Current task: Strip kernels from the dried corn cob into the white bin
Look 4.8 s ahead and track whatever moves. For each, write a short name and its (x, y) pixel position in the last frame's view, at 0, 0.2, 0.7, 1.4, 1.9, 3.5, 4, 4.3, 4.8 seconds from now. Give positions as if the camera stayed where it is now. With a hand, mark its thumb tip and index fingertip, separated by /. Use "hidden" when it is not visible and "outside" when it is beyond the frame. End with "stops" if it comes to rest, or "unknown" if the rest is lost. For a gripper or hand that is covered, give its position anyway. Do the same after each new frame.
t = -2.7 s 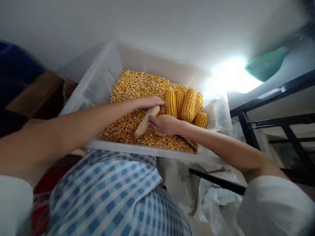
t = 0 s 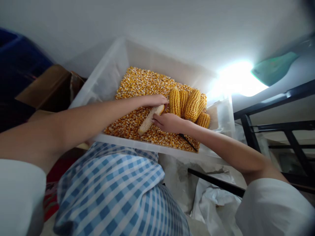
partly shelled corn cob: (151, 119) (150, 119) (149, 117) (147, 114) (147, 114) hidden (146, 115) (147, 114) (146, 117)
left hand: (168, 103)/(165, 109) (168, 103)/(166, 109) (169, 98)/(165, 106) (167, 90)/(163, 100) (167, 90)/(164, 100) unknown
right hand: (154, 122)/(156, 121) (155, 121)/(157, 123) (159, 118)/(160, 118) (162, 114)/(165, 115) (161, 113)/(164, 114) (162, 119)/(161, 120) (161, 119)/(161, 120) (162, 119)/(161, 119) (163, 120)/(160, 115)

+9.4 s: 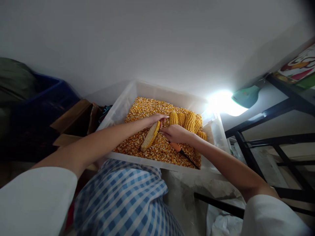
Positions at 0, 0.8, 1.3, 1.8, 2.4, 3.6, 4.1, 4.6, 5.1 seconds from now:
left hand: (170, 117)/(165, 122) (169, 117)/(166, 123) (169, 118)/(166, 123) (170, 118)/(166, 124) (170, 122)/(165, 125) (171, 115)/(169, 126) (167, 113)/(167, 125) (173, 119)/(171, 127) (163, 104)/(164, 113)

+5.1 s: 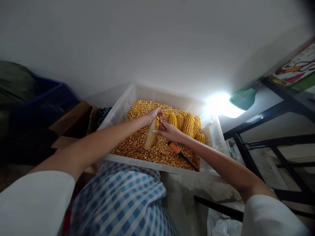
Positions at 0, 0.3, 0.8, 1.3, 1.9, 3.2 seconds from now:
left hand: (162, 107)/(163, 116) (161, 101)/(163, 111) (164, 107)/(163, 116) (165, 110)/(163, 118) (167, 113)/(164, 121) (167, 118)/(164, 124)
right hand: (156, 133)/(162, 132) (157, 130)/(160, 129) (159, 130)/(164, 132) (164, 129)/(166, 130) (163, 131)/(167, 133) (162, 131)/(166, 135)

